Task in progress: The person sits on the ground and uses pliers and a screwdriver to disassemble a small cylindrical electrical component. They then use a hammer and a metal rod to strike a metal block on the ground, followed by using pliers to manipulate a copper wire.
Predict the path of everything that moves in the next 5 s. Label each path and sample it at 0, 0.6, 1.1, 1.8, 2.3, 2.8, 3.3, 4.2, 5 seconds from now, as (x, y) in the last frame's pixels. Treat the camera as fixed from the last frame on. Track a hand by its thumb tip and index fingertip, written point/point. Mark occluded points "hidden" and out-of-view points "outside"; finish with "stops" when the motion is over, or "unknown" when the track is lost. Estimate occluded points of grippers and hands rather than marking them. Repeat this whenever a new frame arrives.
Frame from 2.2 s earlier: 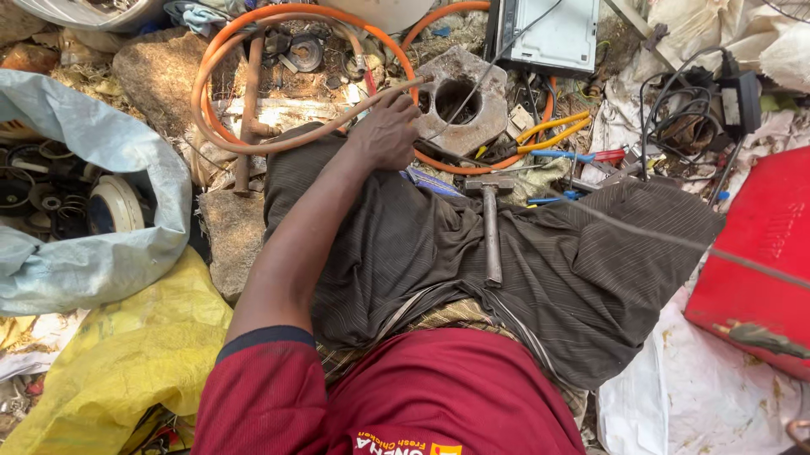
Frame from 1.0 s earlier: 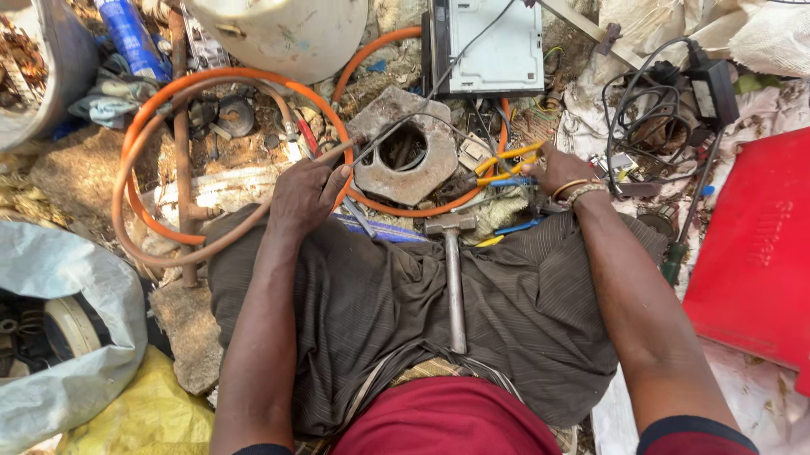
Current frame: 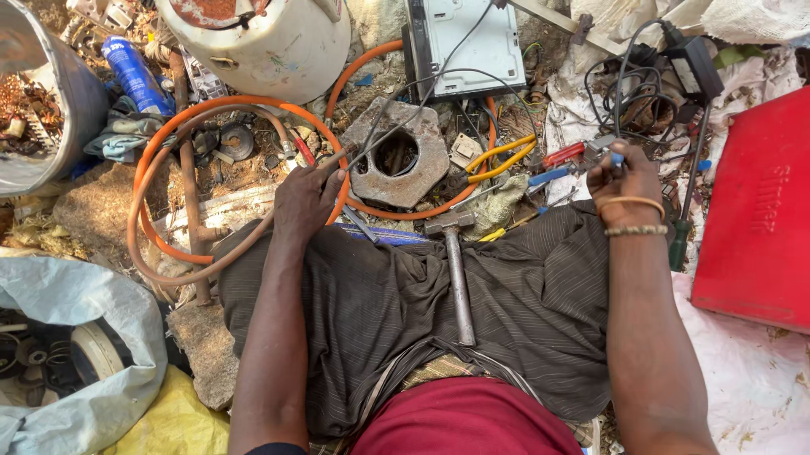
tan rubber hose: (132, 238) (132, 230) (131, 217) (130, 221) (127, 219) (128, 215) (129, 217) (139, 261) (139, 261)
thin dark wire: (487, 75) (487, 75) (487, 75) (487, 75) (487, 75) (487, 75) (487, 75) (460, 76) (653, 251)
blue-handled metal snips: (595, 155) (561, 132) outside (450, 57) outside outside outside (571, 153) (571, 153)
left hand: (343, 172)/(331, 176) (388, 142)/(359, 126) (387, 149)/(360, 132) (388, 151)/(360, 136) (391, 152)/(364, 136) (392, 155)/(366, 139) (393, 155)/(365, 138) (431, 163)/(431, 146) (564, 291)/(556, 256)
right hand: (617, 145)/(614, 145) (555, 182)/(567, 146) (514, 106)/(510, 36) (459, 158)/(443, 105) outside outside outside (502, 194)/(516, 142) outside

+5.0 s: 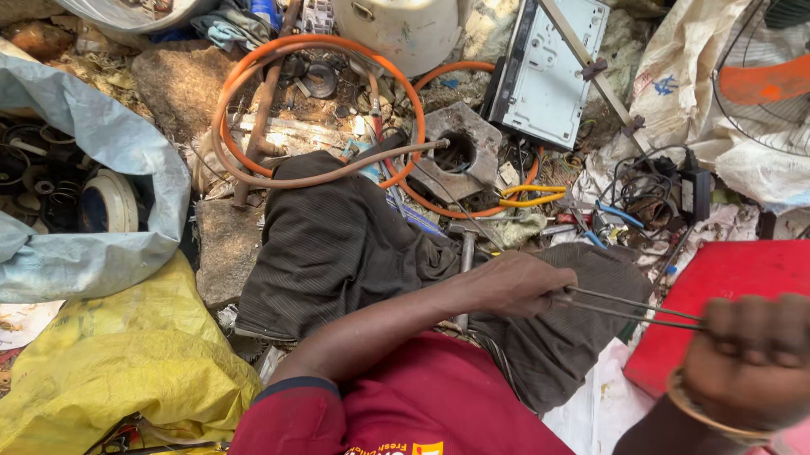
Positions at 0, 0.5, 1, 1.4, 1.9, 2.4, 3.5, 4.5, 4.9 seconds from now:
tan rubber hose: (216, 136) (216, 136) (216, 136) (216, 136) (216, 136) (216, 136) (216, 136) (172, 110) (176, 103)
thin dark wire: (633, 311) (546, 225) (659, 273) (541, 291) (496, 241) outside hidden hidden hidden
left hand: (574, 309)/(573, 282) (637, 335)/(625, 341) (532, 333)/(531, 283) (525, 300)/(540, 255) (509, 282)/(515, 230) outside (197, 444)/(154, 443) (381, 133)/(373, 132) (391, 170)/(385, 166)
right hand: (793, 346)/(772, 327) (565, 281)/(535, 252) (689, 289)/(639, 296) (540, 272)/(546, 267) (516, 215)/(505, 200) (416, 210)/(407, 202) (435, 292)/(440, 278) (449, 304)/(469, 261) (467, 268)/(466, 257)

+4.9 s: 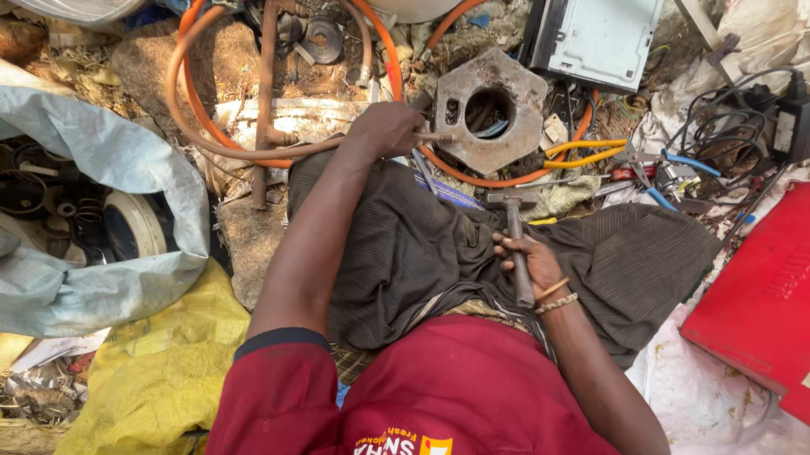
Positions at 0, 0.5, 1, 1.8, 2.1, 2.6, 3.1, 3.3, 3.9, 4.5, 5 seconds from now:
tan rubber hose: (171, 95) (186, 101) (206, 120) (233, 132) (229, 129) (234, 133) (236, 133) (237, 135) (230, 132) stops
steel hammer: (516, 240) (516, 232) (485, 129) (459, 139) (546, 100) (467, 147) (718, 1) (479, 125) (540, 120) (658, 112) (478, 139)
left hand: (416, 137)/(409, 133) (422, 121)/(414, 118) (417, 122)/(409, 113) (420, 125)/(419, 116) (416, 119)/(415, 111) (417, 118)/(414, 112) (417, 121)/(415, 112) (418, 116)/(416, 109) (417, 120)/(413, 113) stops
right hand: (508, 240)/(506, 226) (504, 229)/(505, 219) (471, 159)/(484, 155) (490, 160)/(497, 150) (532, 154)/(539, 149) (476, 174)/(487, 168) (742, 17)/(751, 29) (501, 147)/(513, 154) (754, 3)/(765, 12) (670, 78)/(679, 82) (491, 178)/(500, 185)

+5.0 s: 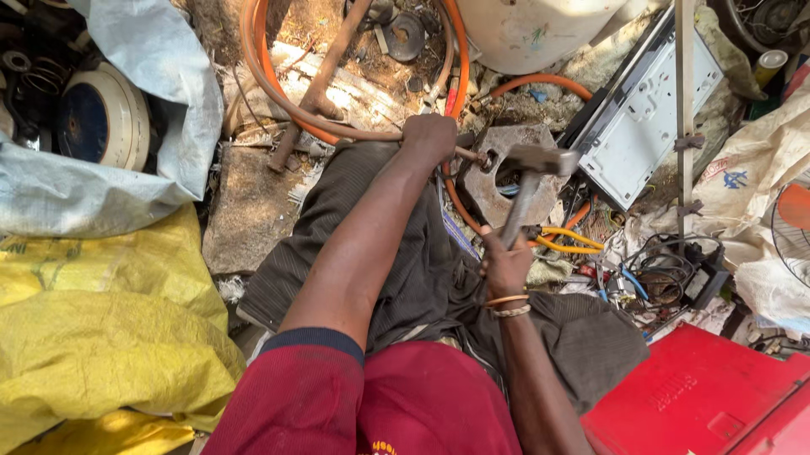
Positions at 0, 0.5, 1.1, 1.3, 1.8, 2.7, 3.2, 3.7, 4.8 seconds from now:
tan rubber hose: (254, 70) (256, 77) (255, 71) (256, 75) (244, 69) (227, 52) (241, 57) (249, 61) (257, 73)
steel hammer: (523, 200) (724, 246) (774, 231) (618, 211) (509, 257) (505, 252) (492, 269) (492, 269) (552, 187)
left hand: (446, 151)/(441, 144) (445, 153)/(442, 144) (444, 148)/(443, 141) (445, 149)/(442, 141) (471, 164)/(477, 148) (472, 148)/(473, 147) (449, 150)/(452, 141) (445, 136)/(442, 134) (443, 136)/(439, 136)
right hand: (493, 231)/(497, 241) (635, 192)/(631, 194) (762, 206)/(800, 198) (557, 204)/(591, 186) (476, 275)/(479, 277) (468, 266)/(478, 260) (501, 171)/(509, 158) (529, 195)/(541, 180) (516, 209)/(521, 208)

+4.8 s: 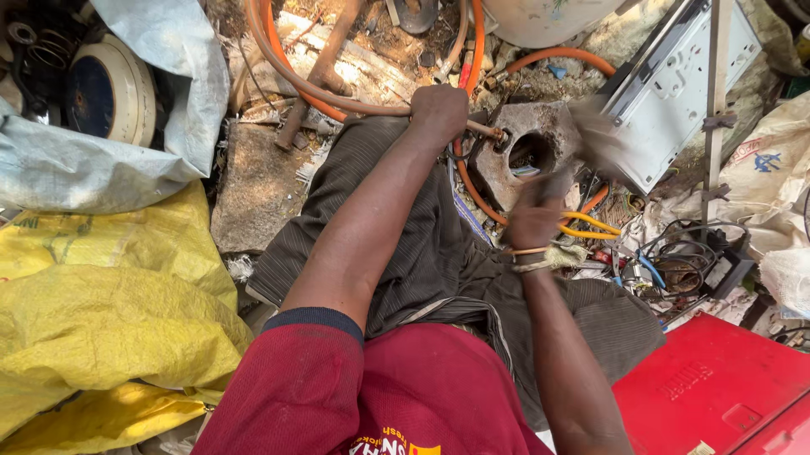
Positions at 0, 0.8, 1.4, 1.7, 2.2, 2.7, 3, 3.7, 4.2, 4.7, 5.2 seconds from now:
tan rubber hose: (265, 48) (264, 47) (258, 44) (249, 33) (242, 13) (251, 37) (253, 53) (273, 73) (274, 73) (279, 71) (254, 34)
steel hammer: (570, 167) (513, 183) (505, 169) (505, 237) (501, 244) stops
yellow-handled pliers: (581, 225) (581, 225) (581, 225) (581, 225) (599, 232) (642, 283) (549, 258) (545, 243) (549, 252) (575, 326) (518, 284)
left hand: (456, 115)/(452, 115) (456, 120)/(452, 116) (454, 121)/(448, 120) (457, 137)/(456, 126) (491, 157)/(474, 142) (506, 165)/(477, 145) (491, 177)/(471, 165) (485, 186)/(473, 181) (494, 190)/(474, 182) (499, 160)/(505, 153) (517, 207)/(521, 206)
right hand: (530, 191)/(536, 190) (486, 205)/(496, 215) (494, 192)/(502, 201) (475, 247)/(480, 253) (556, 227)/(569, 207) (597, 296)/(600, 269) (529, 276)/(516, 252) (549, 276)/(543, 229) (557, 282)/(547, 274) (565, 352)/(565, 309) (517, 299)/(488, 264)

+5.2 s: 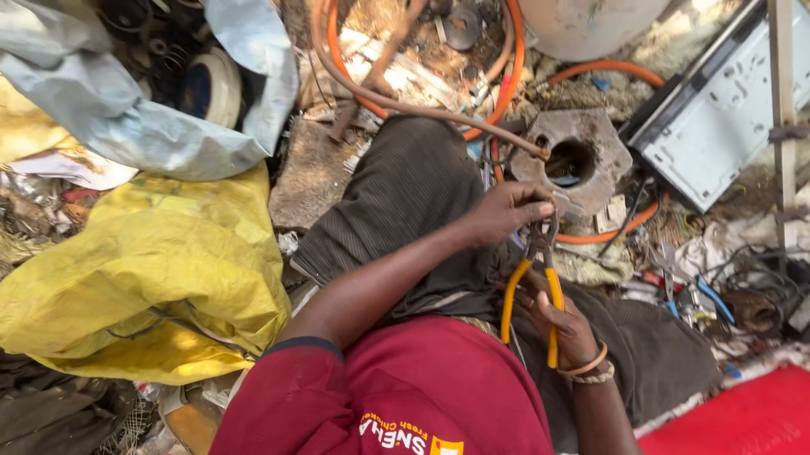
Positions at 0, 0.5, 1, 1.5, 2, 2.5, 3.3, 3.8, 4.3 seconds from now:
tan rubber hose: (320, 53) (320, 53) (320, 53) (321, 45) (425, 64) (379, 76) (514, 86) (500, 76) (432, 96)
yellow-handled pliers: (538, 272) (538, 255) (613, 260) (607, 247) stops
left hand: (549, 208)/(555, 209) (556, 139)/(567, 130) (453, 64)/(434, 44) (441, 125)/(416, 103) outside outside (502, 60)/(475, 64) (494, 33)/(466, 41) (524, 188)/(515, 168)
right hand: (541, 296)/(518, 266) (533, 288)/(526, 253) (619, 268)/(605, 248) (625, 246)/(636, 243) (564, 182)/(625, 146) (556, 187)/(538, 200) (734, 29)/(696, 34) (669, 32)/(655, 37) (543, 158)/(534, 157)

